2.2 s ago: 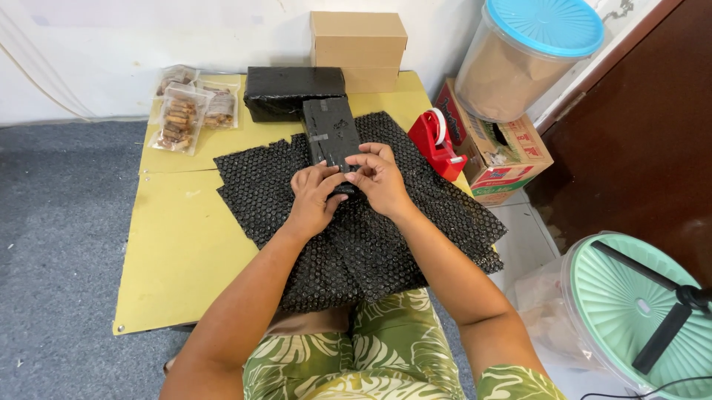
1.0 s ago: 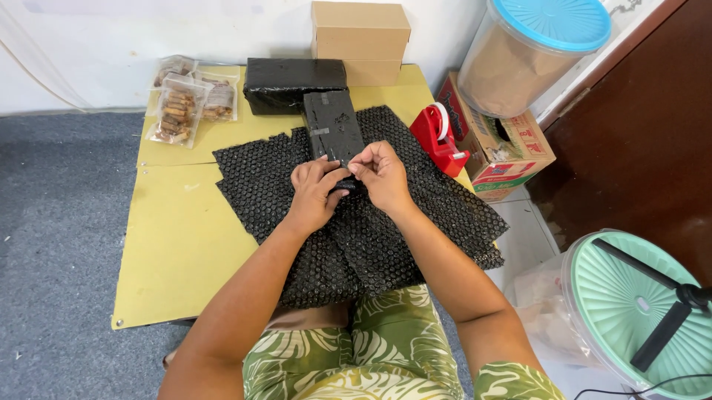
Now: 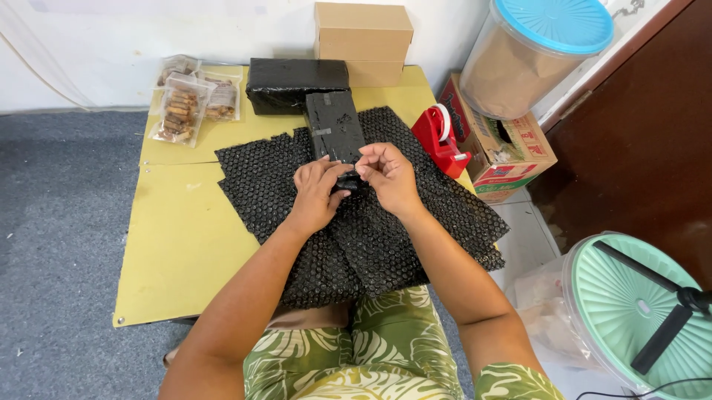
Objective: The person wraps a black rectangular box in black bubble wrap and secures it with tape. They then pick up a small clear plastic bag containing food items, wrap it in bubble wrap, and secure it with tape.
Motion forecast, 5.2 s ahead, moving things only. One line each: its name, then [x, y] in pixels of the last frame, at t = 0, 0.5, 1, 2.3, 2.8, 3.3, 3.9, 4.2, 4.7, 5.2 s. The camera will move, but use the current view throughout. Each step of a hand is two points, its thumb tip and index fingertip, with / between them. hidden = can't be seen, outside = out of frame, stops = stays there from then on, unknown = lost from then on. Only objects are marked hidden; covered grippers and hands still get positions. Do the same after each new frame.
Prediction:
left hand: [350, 191]/[350, 167] [348, 192]/[349, 160] [350, 193]/[350, 161] [350, 194]/[352, 170] [349, 192]/[354, 170] [350, 193]/[354, 170] [350, 193]/[354, 169] [350, 194]/[352, 171] [350, 194]/[344, 181] [350, 191]/[341, 177]
right hand: [357, 167]/[361, 152] [359, 165]/[364, 153] [357, 170]/[360, 156] [359, 169]/[361, 162] [359, 169]/[357, 158] [360, 170]/[358, 162] [362, 169]/[366, 146] [367, 169]/[363, 158] [352, 182]/[349, 180] [365, 174]/[365, 177]

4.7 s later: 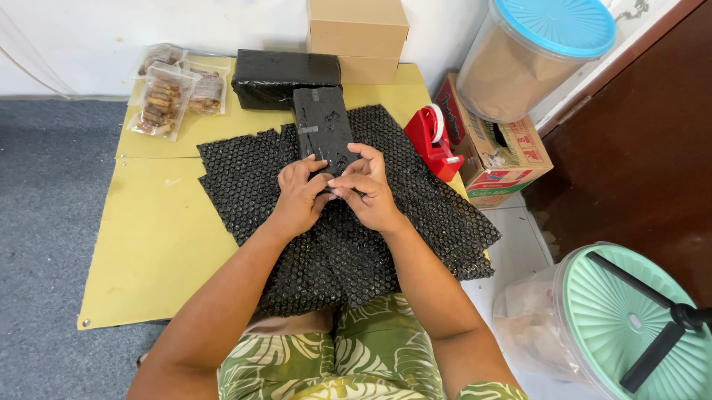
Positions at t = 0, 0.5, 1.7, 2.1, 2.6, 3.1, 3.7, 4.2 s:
right hand: [336, 185]/[332, 183] [349, 177]/[349, 181] [330, 189]/[333, 190] [333, 184]/[333, 190] [330, 183]/[331, 188] [331, 169]/[335, 173] [333, 165]/[338, 168] [332, 170]/[347, 144]

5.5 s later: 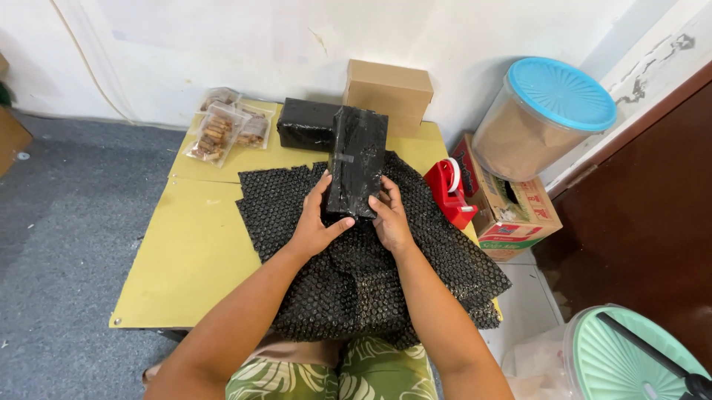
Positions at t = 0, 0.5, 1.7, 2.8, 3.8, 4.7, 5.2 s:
black wrapped box: [356, 162] [364, 162] [343, 179] [346, 187] [360, 187] stops
left hand: [352, 217]/[331, 176] [350, 219]/[313, 171] [312, 200]/[286, 164] [320, 189]/[288, 166] [331, 215]/[298, 165] [330, 202]/[314, 165] [323, 194]/[294, 162]
right hand: [368, 199]/[378, 178] [375, 202]/[381, 176] [374, 219]/[401, 172] [377, 201]/[406, 175] [410, 188]/[408, 178] [419, 180]/[403, 170] [397, 197]/[423, 166]

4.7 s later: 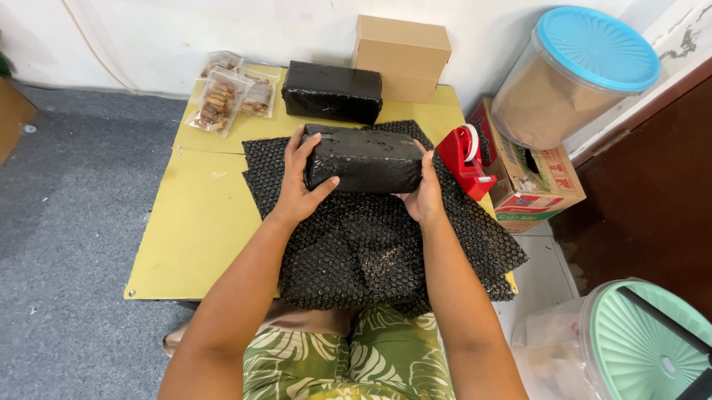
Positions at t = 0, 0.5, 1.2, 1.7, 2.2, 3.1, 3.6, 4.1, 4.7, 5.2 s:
black wrapped box: [363, 160] [366, 155] [362, 159] [370, 163] [371, 159] [367, 159] [373, 159] [364, 151] [379, 171] [391, 152]
left hand: [338, 177]/[319, 136] [331, 167]/[299, 133] [346, 180]/[307, 131] [354, 190]/[317, 133] [320, 175]/[299, 138] [362, 194]/[328, 147] [365, 195]/[340, 153] [353, 182]/[315, 139] [363, 202]/[340, 157] [359, 205]/[325, 139]
right hand: [433, 150]/[416, 140] [410, 170]/[438, 136] [392, 163]/[423, 142] [391, 161]/[430, 151] [388, 166]/[437, 143] [390, 177]/[403, 149] [392, 174]/[391, 174] [463, 159]/[427, 148] [444, 145]/[420, 151] [452, 160]/[460, 146]

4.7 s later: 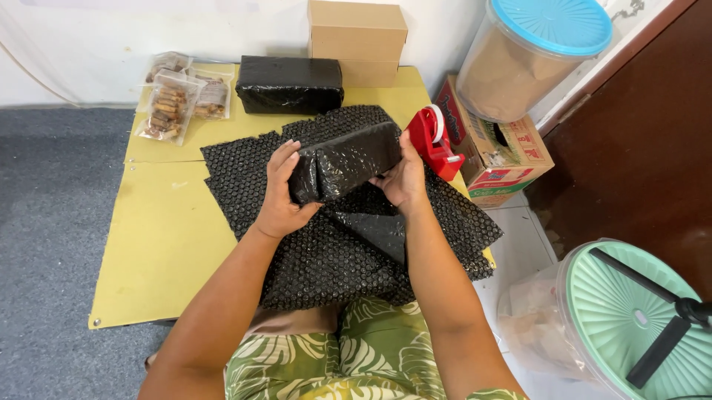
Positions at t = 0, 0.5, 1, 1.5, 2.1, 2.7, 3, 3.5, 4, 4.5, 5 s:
black wrapped box: [345, 162] [354, 141] [333, 143] [323, 147] [329, 152] [336, 141] [327, 144] [325, 147] [326, 147] [327, 149] [332, 142]
left hand: [330, 197]/[299, 153] [328, 200]/[284, 135] [291, 161]/[268, 134] [270, 157]/[266, 153] [275, 156]/[270, 158] [293, 173]/[266, 138] [295, 169]/[254, 132] [298, 167]/[256, 134] [307, 174]/[240, 130] [286, 172]/[257, 129] [284, 165]/[265, 128]
right hand: [409, 128]/[387, 137] [418, 143]/[425, 128] [400, 145]/[403, 135] [386, 151]/[391, 131] [380, 156]/[393, 128] [416, 134]/[396, 122] [384, 144]/[390, 128] [370, 156]/[390, 123] [391, 139]/[388, 127] [380, 147]/[385, 123] [378, 147]/[393, 125]

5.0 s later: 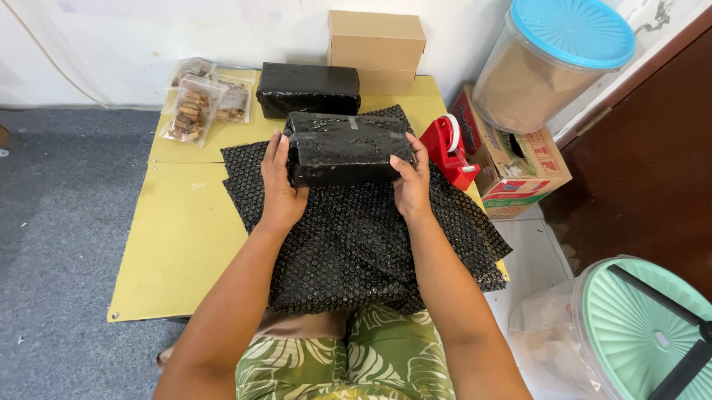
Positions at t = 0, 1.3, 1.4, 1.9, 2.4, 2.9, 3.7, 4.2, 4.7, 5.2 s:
black wrapped box: [348, 149] [342, 150] [338, 149] [344, 158] [336, 154] [338, 157] [338, 155] [342, 156] [346, 145] [396, 87]
left hand: [300, 170]/[284, 134] [319, 177]/[272, 134] [309, 173]/[266, 137] [299, 169]/[275, 139] [306, 165]/[273, 145] [301, 162]/[281, 155] [287, 160]/[275, 144] [281, 160]/[288, 152] [267, 170]/[266, 151] [351, 229]/[348, 191]
right hand: [393, 155]/[408, 134] [407, 151]/[407, 135] [403, 153]/[402, 139] [386, 153]/[391, 151] [381, 155]/[388, 149] [387, 154]/[396, 145] [388, 157]/[402, 135] [395, 153]/[404, 137] [397, 150]/[408, 135] [454, 111]/[437, 122]

